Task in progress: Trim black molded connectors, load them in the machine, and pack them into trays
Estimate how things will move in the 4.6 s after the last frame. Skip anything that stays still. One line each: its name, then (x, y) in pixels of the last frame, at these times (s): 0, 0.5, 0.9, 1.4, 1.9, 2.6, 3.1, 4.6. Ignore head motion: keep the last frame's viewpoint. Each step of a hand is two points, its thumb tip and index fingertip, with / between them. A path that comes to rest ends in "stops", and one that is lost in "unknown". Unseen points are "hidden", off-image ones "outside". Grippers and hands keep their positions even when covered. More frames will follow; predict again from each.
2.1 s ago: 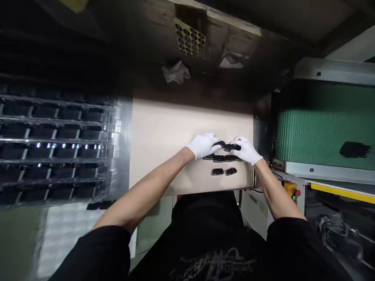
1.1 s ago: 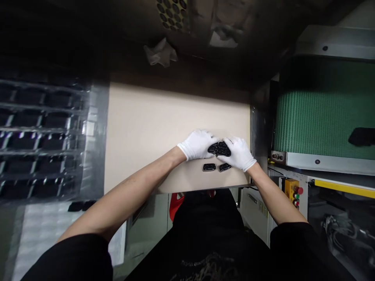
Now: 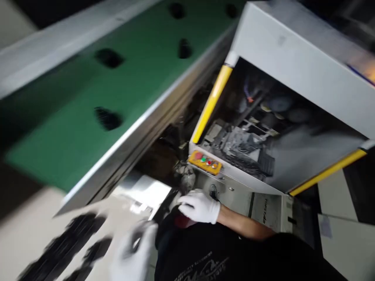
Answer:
black molded connector: (77, 276) (77, 276) (77, 276) (77, 276) (77, 276) (77, 276) (77, 276) (260, 106)
black molded connector: (98, 250) (98, 250) (98, 250) (98, 250) (98, 250) (98, 250) (98, 250) (292, 156)
black molded connector: hidden (266, 114) (270, 112) (271, 110) (277, 97) (114, 252) outside hidden
black molded connector: hidden (278, 127) (279, 127) (284, 125) (288, 143) (184, 201) outside hidden
left hand: (152, 231)/(150, 220) (266, 123)/(260, 117) (268, 123)/(263, 118) (269, 122)/(266, 119) (281, 112)/(279, 107) (141, 235)/(145, 232) outside (271, 112)/(265, 111)
right hand: (179, 208)/(178, 204) (278, 140)/(280, 135) (273, 126)/(274, 125) (278, 122)/(280, 122) (281, 143)/(279, 142) (177, 210)/(184, 209) outside (277, 150)/(277, 154)

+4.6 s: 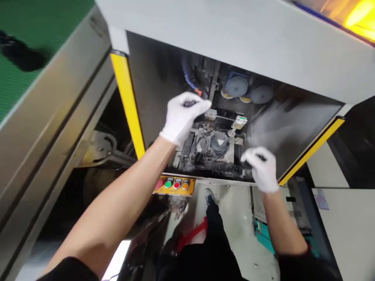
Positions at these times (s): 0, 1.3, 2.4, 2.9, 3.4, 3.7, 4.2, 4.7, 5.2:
black molded connector: (190, 103) hidden (211, 110) hidden hidden hidden hidden hidden hidden
black molded connector: (260, 158) hidden (241, 118) hidden hidden hidden hidden hidden hidden
black molded connector: (22, 55) (22, 55) (22, 55) (22, 55) (22, 55) outside (70, 120) (71, 129) (22, 178)
left hand: (212, 106)/(205, 108) (224, 105)/(218, 107) outside unknown
right hand: (242, 153)/(243, 158) (224, 112)/(230, 117) (186, 197)/(182, 182) (159, 195)/(163, 193) outside unknown

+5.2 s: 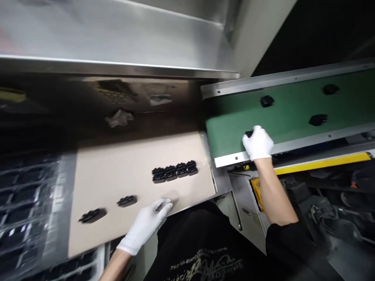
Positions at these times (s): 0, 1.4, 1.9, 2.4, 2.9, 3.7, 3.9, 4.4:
black molded connector: (249, 133) (254, 191) (209, 186) (146, 207) (120, 196) (94, 227) (83, 235) (84, 219)
black molded connector: (267, 101) (261, 181) (220, 182) (183, 198) (161, 184) (114, 249) outside (105, 257)
left hand: (173, 201)/(172, 202) (283, 202)/(264, 181) (215, 198)/(214, 170) (146, 217)/(137, 181) (108, 190)/(124, 189) (92, 223)/(96, 213) (82, 226)/(81, 220) (83, 231)/(93, 215)
right hand: (248, 135)/(255, 132) (275, 193)/(275, 176) (222, 194)/(219, 168) (159, 211)/(167, 185) (144, 183)/(137, 182) (93, 264)/(57, 253) (81, 276)/(35, 260) outside/(64, 280)

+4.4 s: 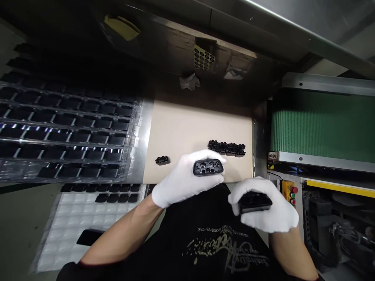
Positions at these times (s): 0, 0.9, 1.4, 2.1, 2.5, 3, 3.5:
black molded connector: (208, 167) (203, 176) (191, 172) (188, 170) (202, 146) (223, 127) (226, 130)
black molded connector: (254, 203) (211, 206) (242, 199) (230, 169) (240, 155) (239, 133) (235, 133)
left hand: (223, 177)/(225, 167) (211, 174)/(220, 170) (210, 176)/(212, 163) (211, 178)/(211, 160) (213, 152)/(210, 145) (221, 132)/(219, 129) (211, 132)/(211, 127)
right hand: (238, 224)/(230, 207) (216, 216)/(195, 199) (223, 218)/(224, 197) (220, 175)/(221, 160) (229, 159)/(233, 151) (240, 137)/(240, 136) (240, 137)/(238, 135)

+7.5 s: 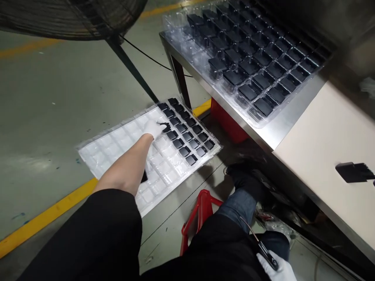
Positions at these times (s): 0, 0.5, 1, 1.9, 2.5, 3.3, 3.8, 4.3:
black molded connector: (353, 173) (353, 173) (351, 169) (259, 212) (244, 204) (228, 224) (160, 122) (158, 119)
black air blow gun with thin nozzle: hidden (255, 254) (262, 266) outside (284, 270) (271, 267) (268, 249) (267, 250)

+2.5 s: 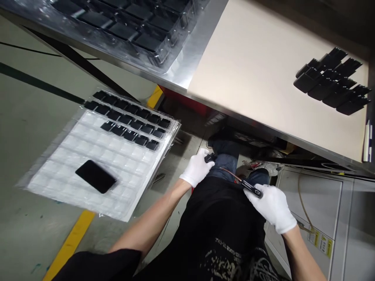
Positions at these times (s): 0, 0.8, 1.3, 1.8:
black molded connector: (210, 158) (196, 178) (85, 120) (92, 120)
black air blow gun with thin nozzle: (251, 188) (241, 191) (244, 182) (247, 183)
left hand: (210, 163)/(207, 154) (193, 190)/(195, 177) (96, 117)/(90, 119) (91, 120)/(84, 119)
right hand: (246, 189)/(255, 197) (235, 193)/(245, 202) (234, 185)/(239, 186) (238, 185)/(243, 186)

